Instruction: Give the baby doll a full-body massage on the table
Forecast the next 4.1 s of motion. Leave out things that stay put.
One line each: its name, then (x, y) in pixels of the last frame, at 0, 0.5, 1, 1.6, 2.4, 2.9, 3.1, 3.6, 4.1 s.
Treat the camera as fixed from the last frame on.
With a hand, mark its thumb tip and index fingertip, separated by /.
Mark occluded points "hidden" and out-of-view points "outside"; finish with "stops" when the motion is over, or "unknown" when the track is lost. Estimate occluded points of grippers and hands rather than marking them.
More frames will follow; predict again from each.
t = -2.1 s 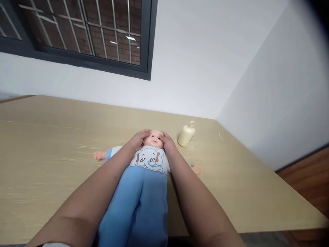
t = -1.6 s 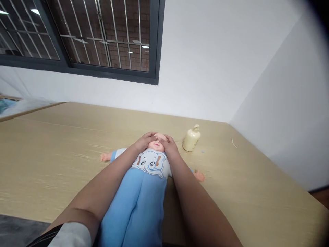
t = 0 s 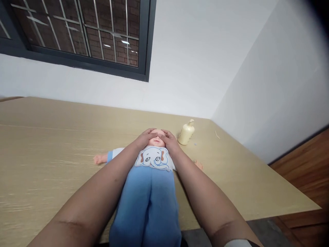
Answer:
left hand: (159, 133)/(158, 131) (157, 133)/(158, 131) (158, 135)/(157, 129) (156, 133)/(157, 131) (155, 134)/(156, 131) (158, 134)/(154, 131) (158, 135)/(155, 132) (154, 135)/(154, 128) (157, 146)/(154, 128)
right hand: (160, 135)/(162, 131) (162, 134)/(162, 131) (159, 136)/(161, 130) (160, 137)/(161, 130) (161, 136)/(161, 130) (159, 135)/(161, 131) (160, 135)/(161, 132) (161, 137)/(161, 129) (156, 147)/(163, 129)

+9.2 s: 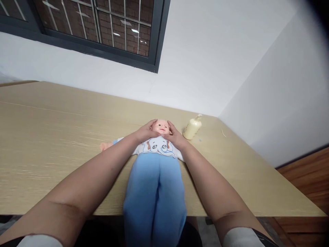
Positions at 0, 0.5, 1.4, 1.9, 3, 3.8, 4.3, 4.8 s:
left hand: (161, 135)/(158, 120) (161, 135)/(164, 124) (162, 135)/(163, 123) (160, 132)/(158, 122) (188, 113)/(193, 122) (173, 99)/(183, 106) (160, 97)/(171, 102) (152, 93)/(173, 98)
right hand: (163, 135)/(169, 122) (166, 136)/(168, 122) (163, 136)/(169, 122) (171, 129)/(171, 124) (201, 116)/(196, 112) (201, 115)/(196, 113) (153, 125)/(160, 101) (148, 143)/(152, 104)

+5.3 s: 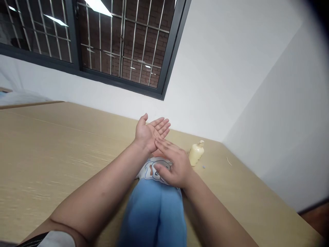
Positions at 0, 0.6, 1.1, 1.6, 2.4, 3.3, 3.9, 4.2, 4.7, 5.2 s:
left hand: (148, 114)/(163, 117) (145, 109)/(162, 114) (161, 118)/(176, 123) (150, 108)/(165, 114) (150, 108)/(161, 112) (151, 110)/(159, 114) (160, 120)/(170, 123) (156, 153)/(155, 152) (156, 162)/(157, 162) (152, 160)/(153, 161)
right hand: (154, 166)/(154, 141) (152, 168)/(158, 133) (152, 171)/(164, 130) (153, 188)/(160, 135) (149, 172)/(161, 134) (152, 170)/(159, 134) (161, 162)/(165, 134) (156, 193)/(153, 172) (155, 189)/(157, 163) (169, 187)/(169, 160)

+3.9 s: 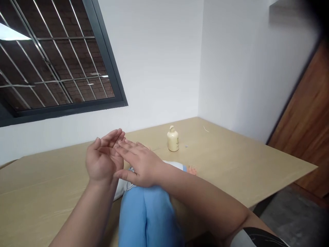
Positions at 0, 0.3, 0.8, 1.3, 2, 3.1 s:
left hand: (100, 137)/(116, 133) (127, 163)/(128, 162) (133, 170)/(137, 169) (131, 170)/(134, 170) (156, 205)/(157, 176) (146, 200)/(134, 165)
right hand: (115, 176)/(115, 146) (131, 202)/(127, 183) (133, 198)/(132, 171) (151, 186)/(147, 161) (155, 192)/(145, 162) (148, 178)/(145, 159)

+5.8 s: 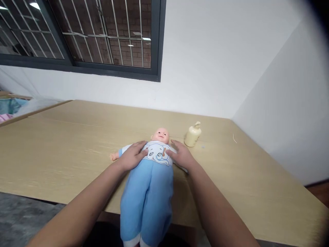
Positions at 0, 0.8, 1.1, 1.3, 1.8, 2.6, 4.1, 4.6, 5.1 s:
baby doll in blue and white outfit: (154, 167) (153, 163) (154, 163) (153, 165) (151, 167) (150, 168) (155, 163) (156, 163) (156, 160)
left hand: (149, 149)/(148, 142) (148, 148)/(152, 143) (148, 148)/(152, 142) (149, 149)/(151, 142) (156, 182)/(165, 159) (154, 169)/(154, 144) (147, 149)/(151, 141) (138, 151)/(139, 146) (129, 154)/(132, 146)
right hand: (167, 150)/(169, 140) (156, 158)/(154, 147) (159, 159)/(158, 145) (158, 164)/(158, 145) (158, 166)/(160, 142) (138, 191)/(138, 156) (165, 152)/(166, 142) (171, 157)/(171, 148) (180, 166)/(183, 158)

